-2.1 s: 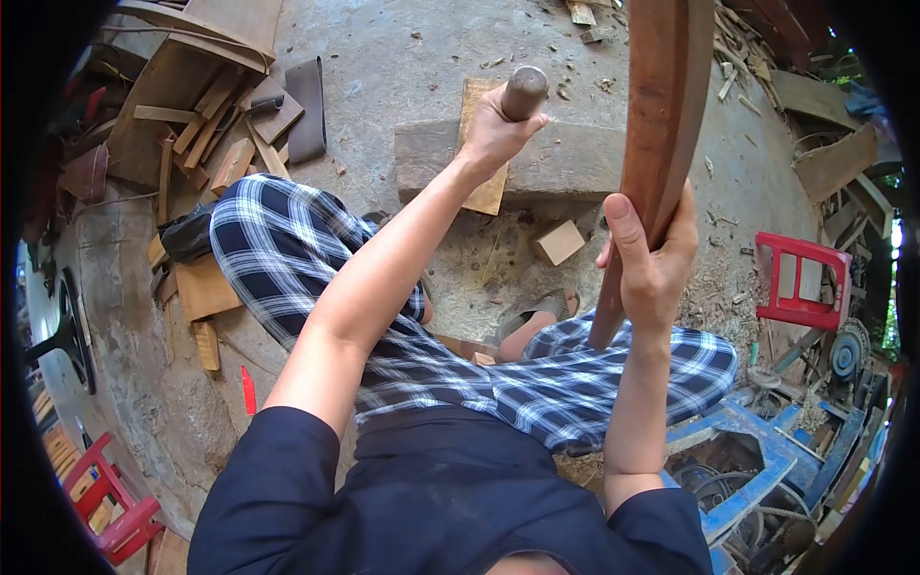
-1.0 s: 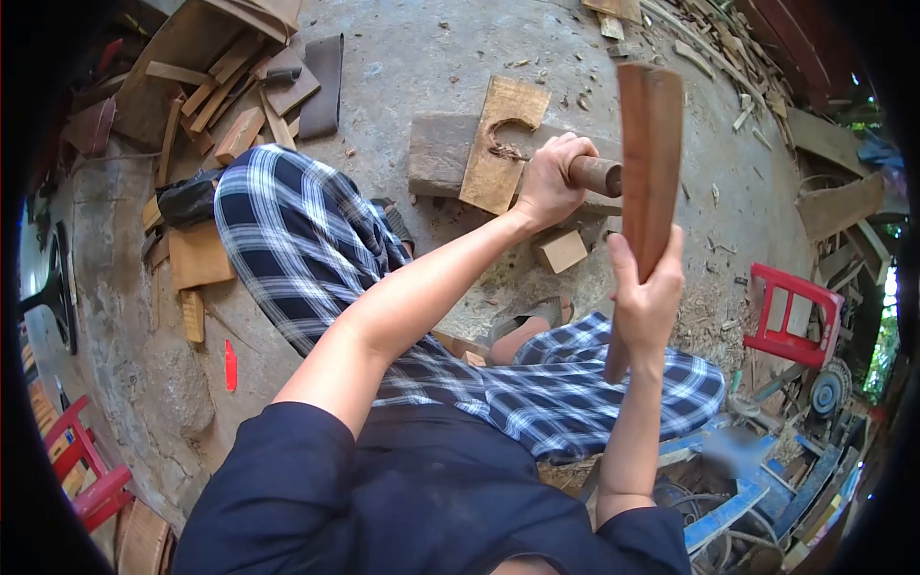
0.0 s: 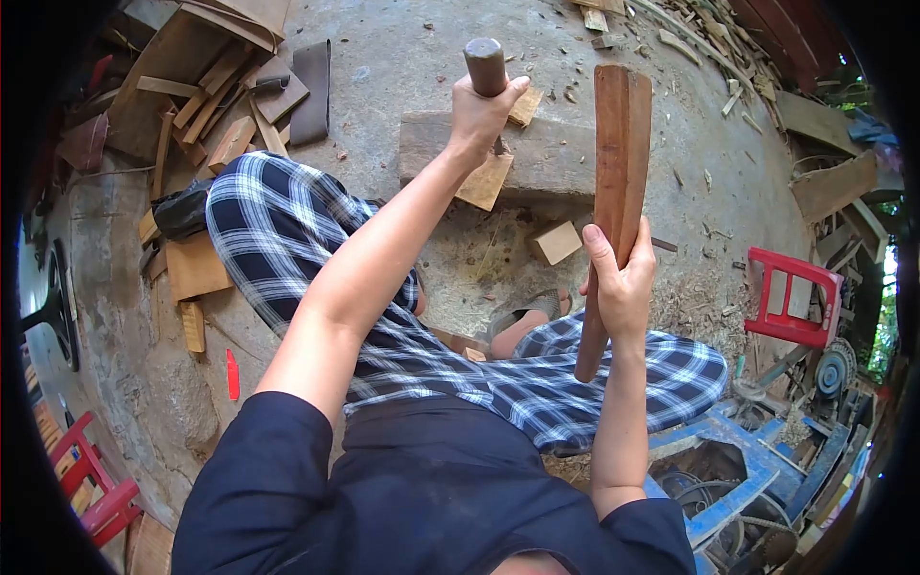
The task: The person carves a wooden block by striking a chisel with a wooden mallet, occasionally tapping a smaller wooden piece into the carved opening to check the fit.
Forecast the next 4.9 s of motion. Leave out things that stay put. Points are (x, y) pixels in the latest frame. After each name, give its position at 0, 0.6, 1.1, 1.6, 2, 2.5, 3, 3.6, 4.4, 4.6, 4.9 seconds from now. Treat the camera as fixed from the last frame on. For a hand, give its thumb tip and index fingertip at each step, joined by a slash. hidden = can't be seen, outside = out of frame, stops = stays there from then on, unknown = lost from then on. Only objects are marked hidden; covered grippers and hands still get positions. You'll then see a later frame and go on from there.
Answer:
wooden-handled chisel: (489, 76) (559, 131) (577, 148) (573, 161) (554, 145) (426, 81) (503, 84) (567, 153) (475, 80) (474, 75) (510, 94)
long wooden club mallet: (617, 208) (676, 178) (668, 197) (639, 198) (613, 189) (627, 220) (624, 221) (623, 180) (621, 205) (622, 214) (618, 212)
left hand: (528, 83)/(513, 91) (578, 140)/(568, 121) (582, 152)/(579, 134) (579, 165)/(578, 145) (577, 162)/(572, 140) (471, 71)/(452, 74) (543, 94)/(526, 99) (573, 160)/(573, 144) (515, 86)/(501, 91) (517, 86)/(502, 86) (537, 106)/(526, 109)
right hand: (590, 225)/(604, 225) (651, 201)/(651, 177) (648, 214)/(644, 195) (609, 220)/(626, 207) (583, 211)/(607, 205) (602, 230)/(610, 231) (597, 231)/(607, 232) (590, 215)/(617, 201) (592, 222)/(606, 220) stops

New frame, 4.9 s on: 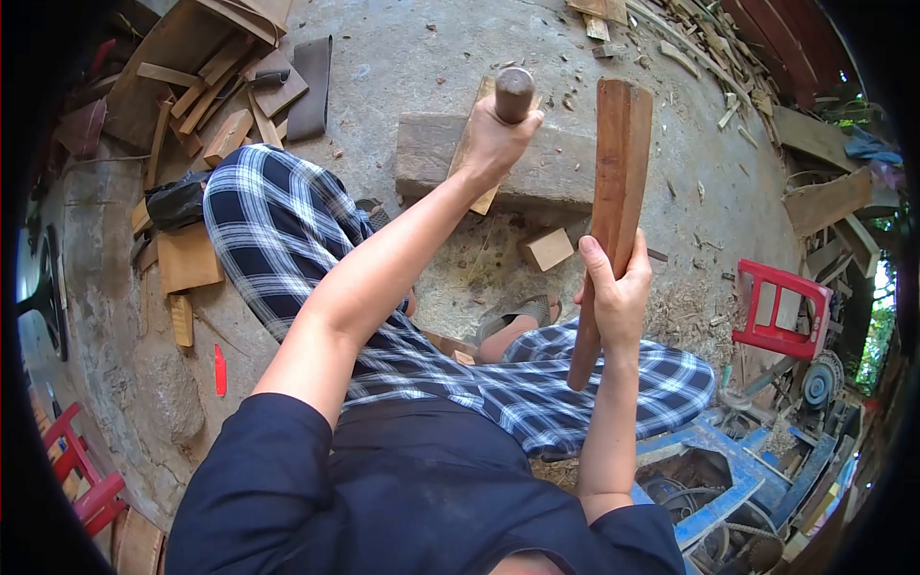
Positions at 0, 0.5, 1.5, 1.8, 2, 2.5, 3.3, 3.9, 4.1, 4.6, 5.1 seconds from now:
wooden-handled chisel: (512, 101) (557, 141) (513, 98) (550, 133) (558, 163) (519, 81) (556, 142) (450, 74) (482, 77) (519, 98) (552, 141)
long wooden club mallet: (614, 223) (615, 180) (600, 207) (693, 192) (608, 198) (610, 212) (609, 185) (593, 217) (599, 225) (619, 204) (698, 186)
left hand: (538, 113)/(527, 116) (576, 146)/(569, 135) (543, 118)/(532, 116) (567, 148)/(564, 130) (568, 169)/(570, 156) (557, 100)/(536, 106) (578, 156)/(562, 139) (494, 73)/(481, 91) (530, 88)/(508, 99) (559, 113)/(530, 128) (574, 150)/(559, 134)
right hand: (587, 236)/(601, 235) (583, 197)/(617, 182) (567, 236)/(597, 220) (621, 224)/(656, 212) (573, 222)/(611, 203) (575, 238)/(598, 230) (579, 212)/(611, 198) (564, 238)/(585, 234) (572, 242)/(587, 243) (592, 226)/(604, 227) (659, 204)/(670, 199)

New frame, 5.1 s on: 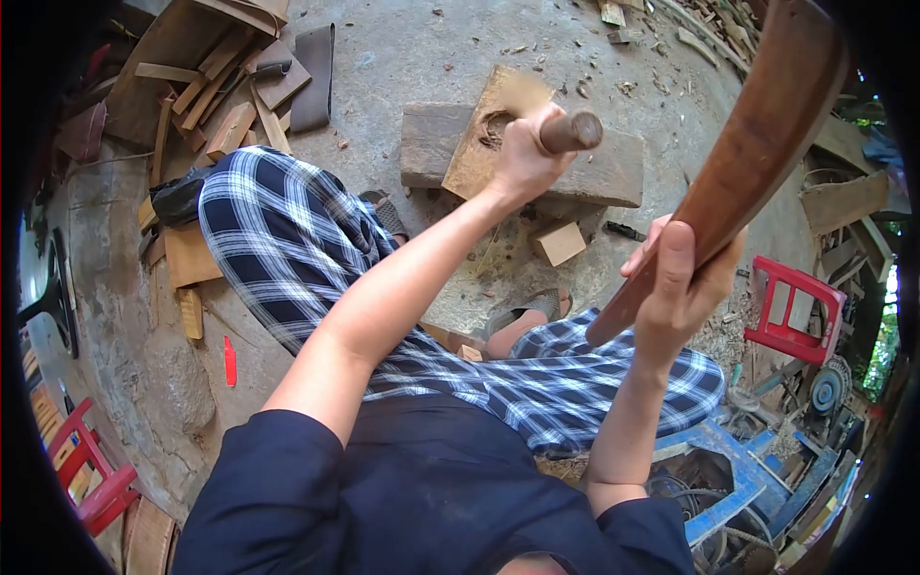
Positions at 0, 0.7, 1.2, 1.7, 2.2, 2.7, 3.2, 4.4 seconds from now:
wooden-handled chisel: (562, 135) (543, 119) (473, 65) (523, 96) (555, 136) (519, 79) (545, 121) (525, 93)
long wooden club mallet: (719, 201) (627, 201) (638, 235) (727, 216) (618, 192) (608, 211) (678, 155) (617, 214)
left hand: (586, 146)/(570, 128) (569, 127)/(558, 121) (523, 78)/(503, 82) (559, 104)/(539, 118) (573, 142)/(567, 129) (557, 98)/(534, 109) (574, 132)/(563, 118) (557, 105)/(542, 111)
right hand: (675, 221)/(688, 211) (599, 216)/(610, 216) (627, 233)/(618, 224) (678, 234)/(684, 214) (586, 226)/(614, 210) (574, 242)/(594, 230) (623, 194)/(663, 181) (584, 241)/(604, 231)

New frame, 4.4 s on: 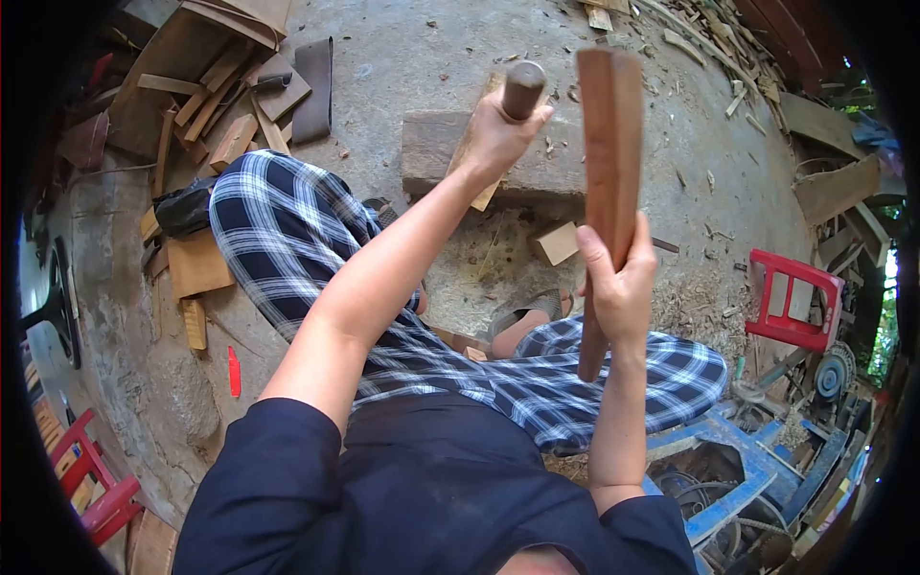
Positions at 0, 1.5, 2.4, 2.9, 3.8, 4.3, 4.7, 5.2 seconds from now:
wooden-handled chisel: (519, 96) (456, 71) (527, 138) (510, 85) (539, 139) (465, 72) (524, 93) (552, 145)
long wooden club mallet: (611, 201) (614, 213) (587, 192) (591, 200) (592, 171) (610, 209) (621, 208) (602, 180)
left hand: (550, 106)/(536, 112) (501, 79)/(484, 79) (557, 156)/(556, 134) (551, 104)/(532, 106) (576, 158)/(570, 141) (506, 72)/(489, 77) (563, 105)/(545, 110) (584, 165)/(584, 140)
right hand: (582, 227)/(600, 220) (582, 239)/(603, 230) (560, 210)/(597, 189) (562, 224)/(579, 213) (568, 207)/(604, 182) (583, 227)/(591, 223) (595, 228)/(602, 224) (574, 209)/(611, 195)

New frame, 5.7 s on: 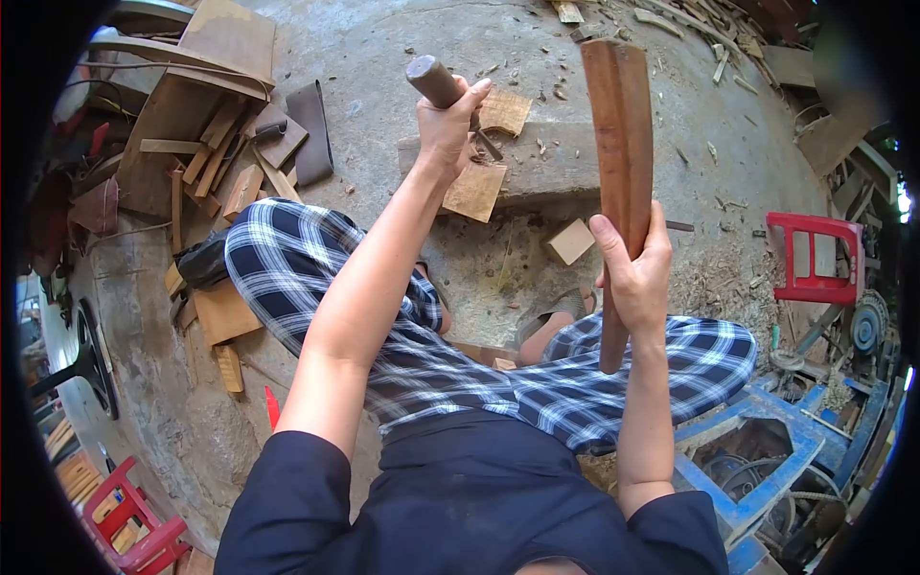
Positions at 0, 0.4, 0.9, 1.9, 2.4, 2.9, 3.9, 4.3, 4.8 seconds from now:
wooden-handled chisel: (440, 88) (484, 103) (526, 126) (459, 90) (515, 107) (526, 127) (498, 105) (501, 125) (430, 104)
long wooden club mallet: (625, 191) (625, 185) (593, 166) (601, 197) (636, 150) (626, 163) (603, 192) (565, 155) (589, 192)
left hand: (491, 87)/(469, 90) (528, 113)/(510, 115) (557, 143)/(548, 124) (503, 85)/(485, 92) (550, 116)/(533, 117) (558, 142)/(545, 129) (538, 109)/(521, 117) (541, 128)/(537, 124) (470, 91)/(454, 96)
right hand: (596, 215)/(614, 211) (596, 212)/(613, 208) (566, 198)/(595, 186) (576, 219)/(598, 208) (605, 183)/(625, 171) (587, 177)/(618, 153) (578, 224)/(601, 201) (553, 184)/(588, 159) (563, 225)/(596, 195)

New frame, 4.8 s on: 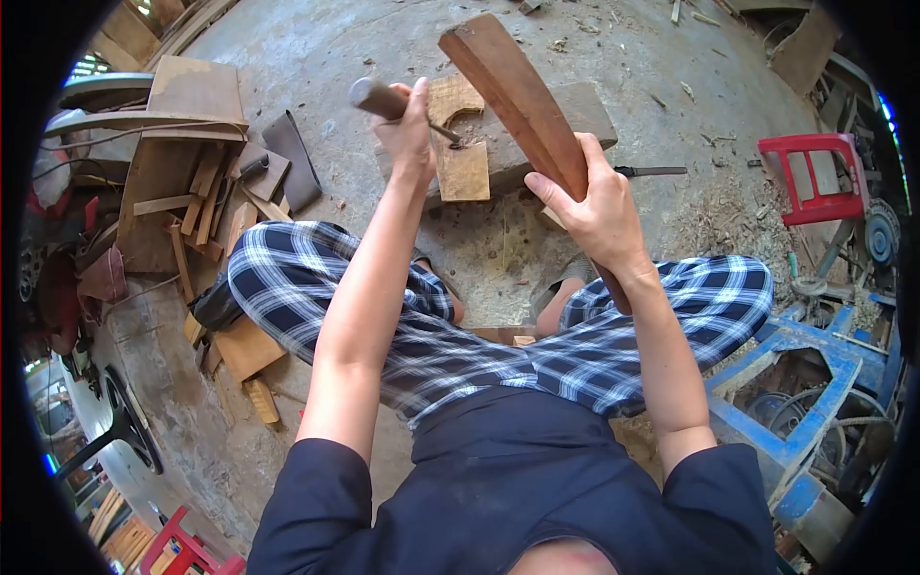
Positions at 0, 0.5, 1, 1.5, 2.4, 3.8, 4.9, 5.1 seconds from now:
wooden-handled chisel: (388, 103) (450, 89) (467, 116) (405, 97) (433, 98) (476, 103) (462, 99) (462, 126)
long wooden club mallet: (552, 145) (563, 97) (516, 106) (554, 146) (549, 148) (558, 73) (587, 84) (515, 123)
left hand: (423, 83)/(409, 91) (490, 90)/(477, 98) (499, 120)/(496, 102) (440, 85)/(426, 93) (475, 98)/(460, 100) (503, 109)/(492, 103) (501, 106)/(491, 111) (497, 115)/(498, 108)
right hand: (532, 181)/(561, 147) (517, 129)/(553, 82) (492, 151)/(527, 103) (531, 164)/(553, 154) (530, 169)/(550, 158) (509, 97)/(536, 75) (552, 97)/(569, 76) (502, 152)/(532, 118)

